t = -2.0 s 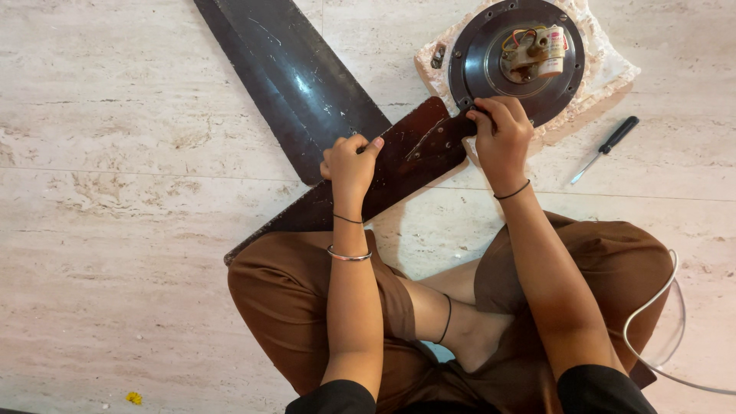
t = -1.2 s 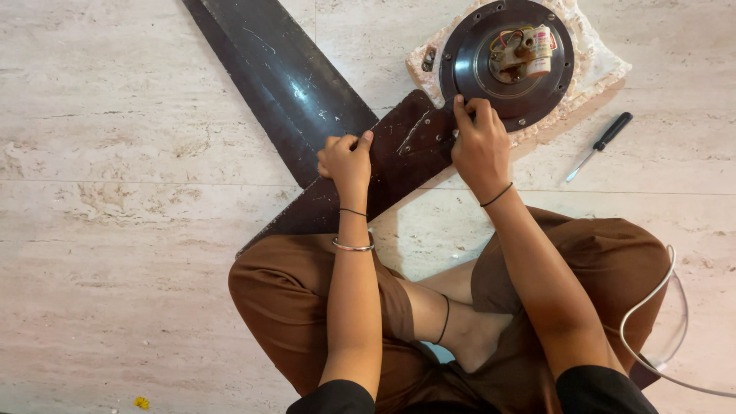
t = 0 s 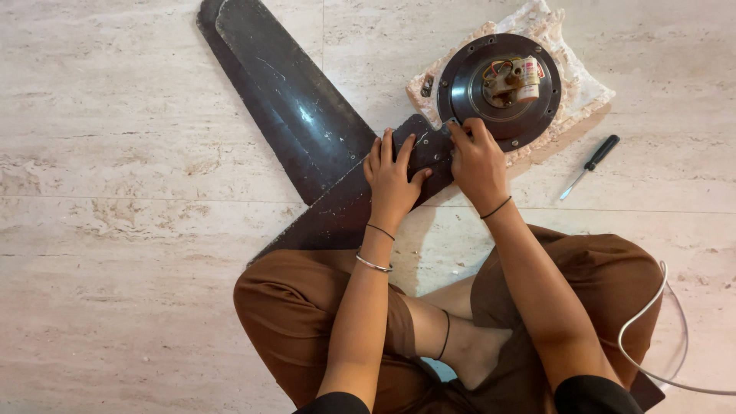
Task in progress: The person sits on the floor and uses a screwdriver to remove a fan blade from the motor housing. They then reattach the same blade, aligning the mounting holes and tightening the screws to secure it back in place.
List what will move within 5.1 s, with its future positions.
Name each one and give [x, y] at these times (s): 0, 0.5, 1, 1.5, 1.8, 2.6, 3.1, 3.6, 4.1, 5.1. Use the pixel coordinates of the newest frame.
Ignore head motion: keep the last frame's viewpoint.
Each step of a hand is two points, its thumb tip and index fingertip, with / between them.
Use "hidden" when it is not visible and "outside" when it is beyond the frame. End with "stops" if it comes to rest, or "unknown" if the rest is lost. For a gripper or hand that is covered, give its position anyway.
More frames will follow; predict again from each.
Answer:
left hand: [429, 171]/[413, 137] [447, 189]/[413, 134] [447, 188]/[413, 133] [446, 187]/[412, 133] [448, 187]/[411, 134] [447, 186]/[413, 133] [447, 185]/[412, 133] [446, 187]/[412, 134] [438, 184]/[409, 153] [377, 209]/[386, 207]
right hand: [457, 145]/[449, 124] [456, 139]/[451, 125] [458, 140]/[451, 121] [451, 128]/[447, 116] [453, 129]/[446, 113] [458, 135]/[447, 119] [458, 132]/[443, 120] [445, 126]/[445, 123] [456, 126]/[451, 117] [464, 119]/[458, 113]

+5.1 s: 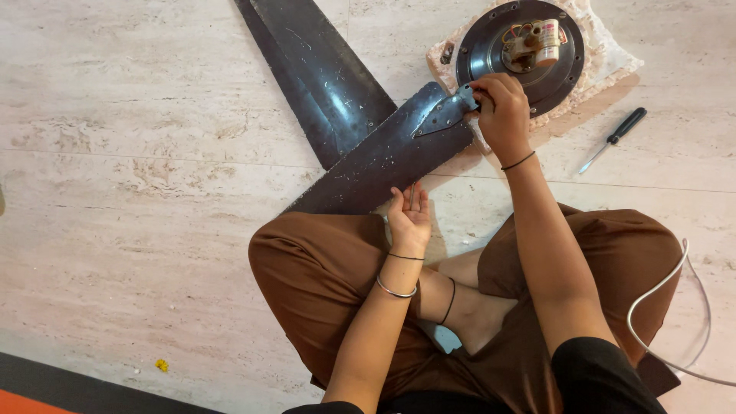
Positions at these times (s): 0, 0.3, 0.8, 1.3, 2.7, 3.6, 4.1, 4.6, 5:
dark brown fan blade with chipped edges: [367, 176] [369, 178] [372, 179] [373, 175] [358, 164] [341, 193] [360, 210] stops
left hand: [394, 189]/[403, 186] [393, 189]/[403, 190] [404, 191]/[417, 193] [405, 190]/[411, 192] [394, 178]/[396, 182] [418, 183]/[410, 177] [433, 191]/[428, 180] stops

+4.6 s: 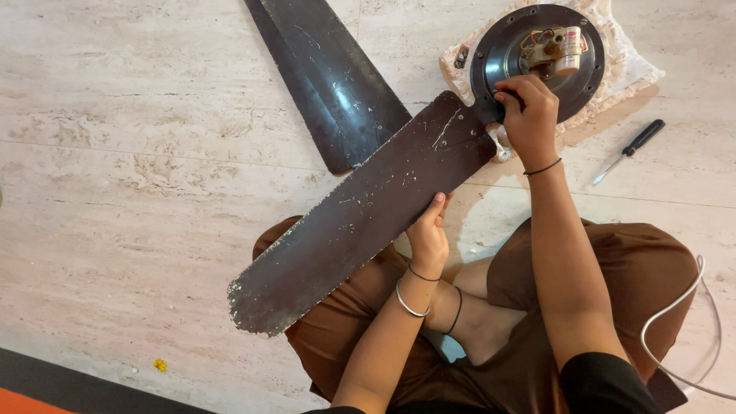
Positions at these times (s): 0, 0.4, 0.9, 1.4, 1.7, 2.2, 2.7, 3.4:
left hand: [439, 196]/[434, 184] [441, 196]/[433, 183] [441, 195]/[435, 183] [438, 188]/[434, 177] [435, 190]/[429, 178] [430, 186]/[424, 173] [432, 186]/[426, 173] [436, 187]/[431, 176]
right hand: [503, 94]/[500, 86] [497, 100]/[485, 96] [495, 106]/[486, 98] [499, 107]/[491, 90] [565, 97]/[561, 96] [501, 135]/[500, 135] [493, 121]/[492, 113] [655, 96]/[642, 119]

